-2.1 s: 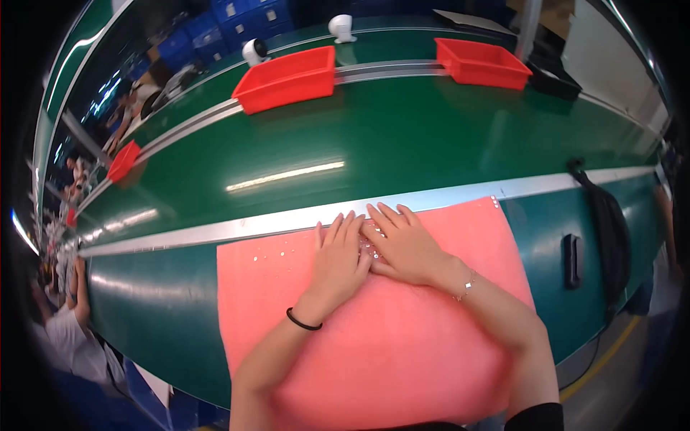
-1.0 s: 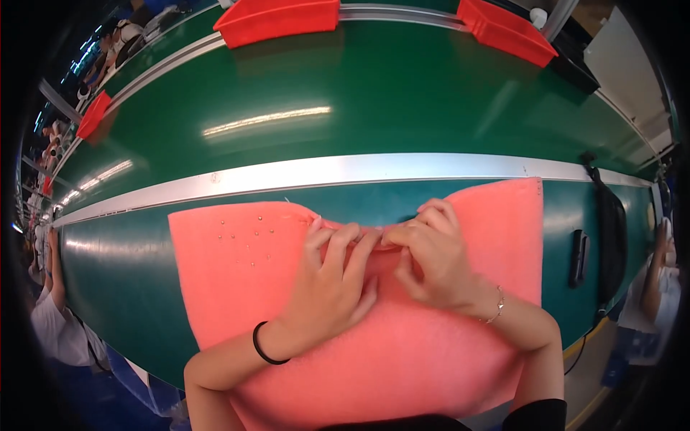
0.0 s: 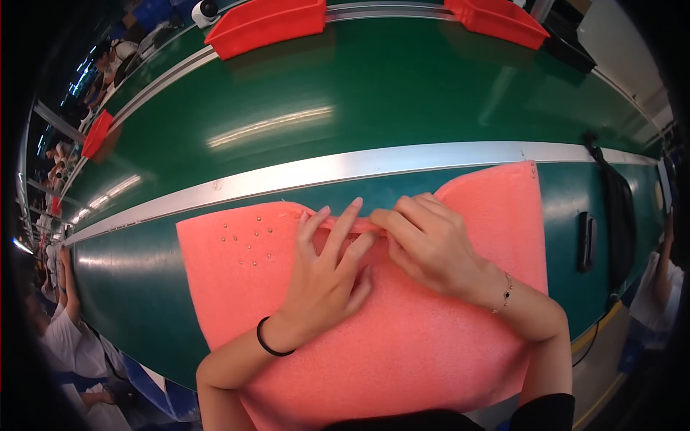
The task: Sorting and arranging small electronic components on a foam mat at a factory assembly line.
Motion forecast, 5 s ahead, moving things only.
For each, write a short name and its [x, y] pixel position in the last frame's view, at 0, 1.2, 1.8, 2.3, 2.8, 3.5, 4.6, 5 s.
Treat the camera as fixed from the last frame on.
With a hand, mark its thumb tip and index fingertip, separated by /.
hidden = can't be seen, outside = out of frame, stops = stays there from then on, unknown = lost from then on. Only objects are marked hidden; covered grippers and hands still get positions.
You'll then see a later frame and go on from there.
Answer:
pink foam mat: [375, 307] [374, 306] [375, 306] [374, 306] [373, 303] [373, 312] [374, 318] [373, 327]
left hand: [360, 270]/[370, 232] [344, 254]/[363, 224] [345, 246]/[360, 234] [346, 245]/[359, 236] [360, 219]/[363, 205] [366, 246]/[367, 250] [363, 248]/[356, 265] [365, 271]/[365, 282]
right hand: [396, 236]/[379, 221] [391, 235]/[385, 220] [402, 238]/[389, 219] [396, 238]/[389, 213] [392, 214]/[389, 207] [395, 242]/[409, 246] [400, 247]/[419, 259] [402, 275]/[417, 283]

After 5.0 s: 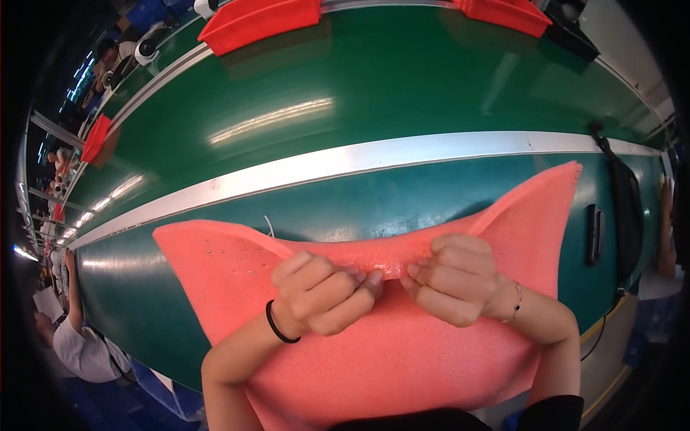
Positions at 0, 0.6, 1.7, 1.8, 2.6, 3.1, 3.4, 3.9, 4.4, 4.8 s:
pink foam mat: [377, 326] [379, 309] [377, 305] [377, 305] [378, 304] [376, 305] [376, 306] [376, 307] [354, 291] [354, 291]
left hand: [367, 270]/[367, 282] [364, 235]/[365, 227] [359, 222]/[357, 187] [359, 222]/[358, 188] [373, 225]/[357, 201] [378, 247]/[356, 221] [382, 250]/[353, 230] [383, 254]/[348, 237] [380, 238]/[356, 176] [378, 230]/[356, 175]
right hand: [406, 274]/[422, 283] [409, 235]/[399, 232] [390, 229]/[393, 174] [391, 229]/[393, 177] [380, 252]/[390, 193] [380, 257]/[401, 217] [380, 261]/[407, 229] [381, 264]/[413, 237] [375, 255]/[386, 175] [378, 245]/[378, 174]

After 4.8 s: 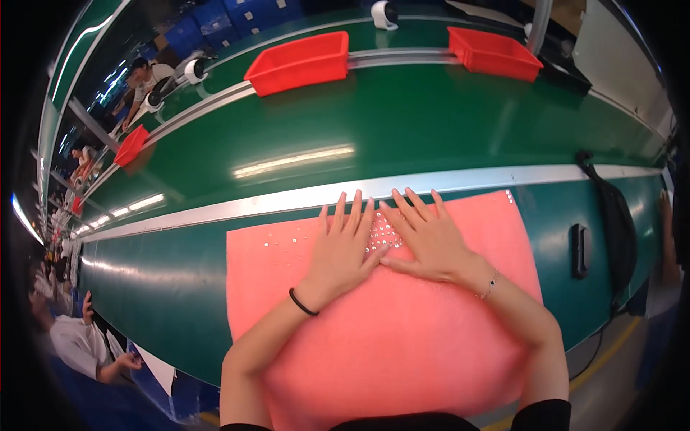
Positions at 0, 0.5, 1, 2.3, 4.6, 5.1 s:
left hand: [385, 250]/[370, 205] [393, 232]/[381, 197] [405, 224]/[391, 196] [411, 235]/[397, 201] [413, 243]/[399, 200] [413, 240]/[397, 204]
right hand: [385, 262]/[387, 205] [399, 228]/[397, 190] [391, 195]/[390, 174] [366, 200]/[362, 199] stops

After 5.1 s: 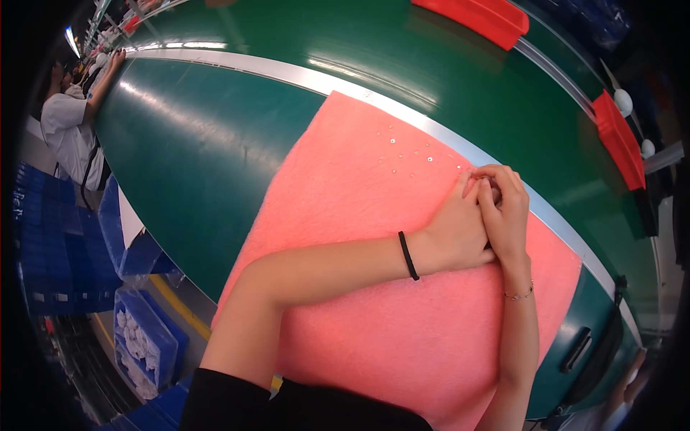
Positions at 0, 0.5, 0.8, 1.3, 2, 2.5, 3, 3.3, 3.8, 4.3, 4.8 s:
right hand: [485, 183]/[480, 177] [484, 184]/[478, 176] [482, 183]/[478, 179] [482, 184]/[479, 178] [481, 183]/[478, 178] [485, 184]/[479, 179] [484, 184]/[481, 182] [483, 183]/[482, 181] [483, 183]/[482, 179] [498, 189]/[485, 180] [489, 194]/[477, 187]

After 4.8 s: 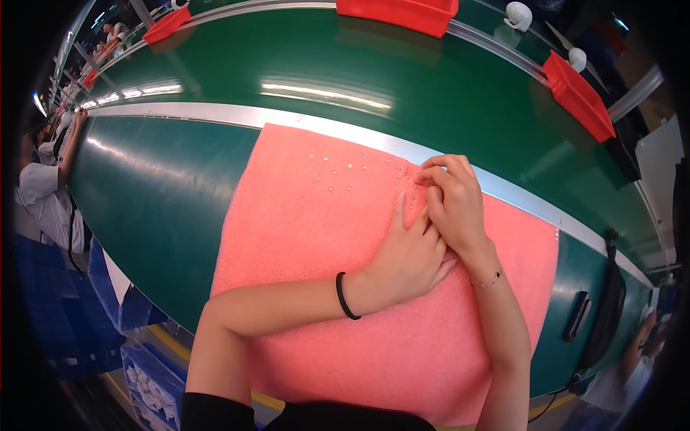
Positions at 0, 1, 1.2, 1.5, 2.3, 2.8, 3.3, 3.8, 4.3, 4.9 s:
right hand: [438, 186]/[424, 182] [432, 190]/[418, 180] [433, 189]/[418, 178] [437, 187]/[422, 176] [429, 191]/[416, 184] [434, 188]/[423, 181] [436, 187]/[425, 167] [431, 186]/[423, 168] [424, 178]/[423, 170] [422, 179]/[420, 172]

